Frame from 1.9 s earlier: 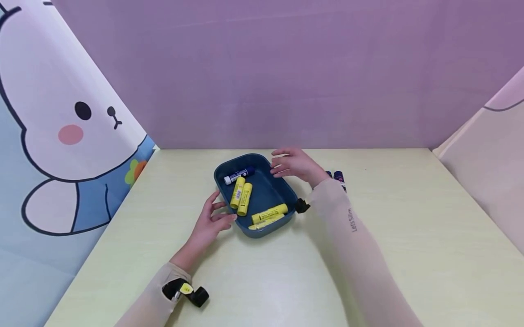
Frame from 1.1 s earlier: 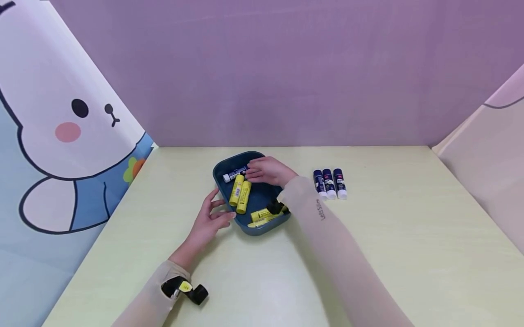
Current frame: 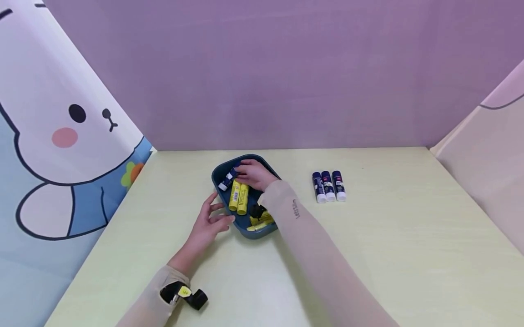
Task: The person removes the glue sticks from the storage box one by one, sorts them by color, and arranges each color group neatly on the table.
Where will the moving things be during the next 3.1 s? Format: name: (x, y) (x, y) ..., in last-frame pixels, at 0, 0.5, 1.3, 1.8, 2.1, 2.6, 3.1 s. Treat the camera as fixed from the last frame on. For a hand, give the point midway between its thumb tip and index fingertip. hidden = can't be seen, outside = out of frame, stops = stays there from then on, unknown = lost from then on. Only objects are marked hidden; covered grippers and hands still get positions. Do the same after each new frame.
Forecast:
dark blue glue stick: (228, 180) (229, 179) (229, 172) (233, 169) (239, 168) (249, 169) (269, 169)
right hand: (236, 165) (233, 165) (233, 159) (237, 154) (243, 152) (251, 154) (271, 153)

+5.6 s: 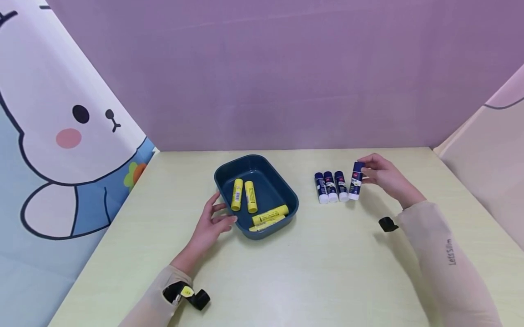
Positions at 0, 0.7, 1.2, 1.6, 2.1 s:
right hand: (360, 165) (360, 171) (353, 171) stops

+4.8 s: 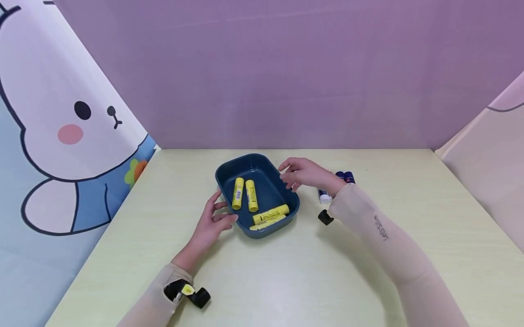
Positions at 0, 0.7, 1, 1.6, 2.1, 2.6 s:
right hand: (279, 174) (252, 176) (245, 178) (246, 190) (246, 191) (245, 180)

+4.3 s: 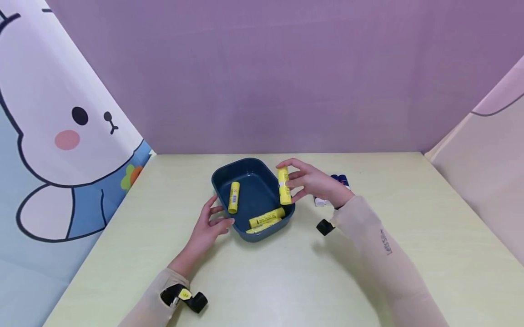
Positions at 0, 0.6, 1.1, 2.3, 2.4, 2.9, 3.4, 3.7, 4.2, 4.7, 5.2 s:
yellow glue stick: (284, 185) (306, 195) (320, 203) (327, 223) (327, 223) (330, 226) (331, 225) (328, 220) stops
right hand: (280, 175) (299, 189) (313, 197) (321, 217) (321, 218) (321, 222) (325, 222) (328, 218) (319, 202) (302, 192) (282, 184)

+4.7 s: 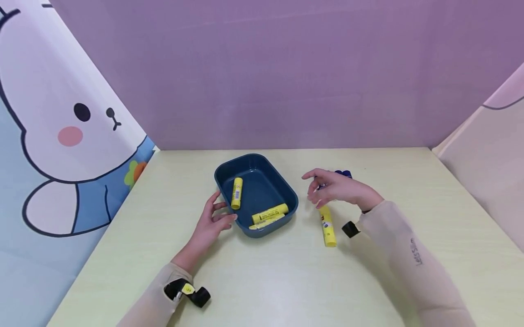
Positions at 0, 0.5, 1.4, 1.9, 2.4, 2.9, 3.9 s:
right hand: (305, 189) (285, 181) (250, 175) (239, 180) (229, 188) (226, 191) (228, 183)

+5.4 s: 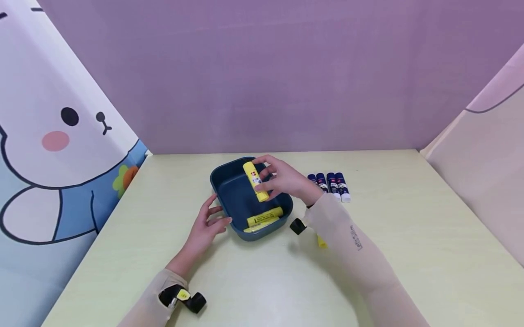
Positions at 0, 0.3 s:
yellow glue stick: (255, 182) (267, 183)
right hand: (252, 175) (263, 178)

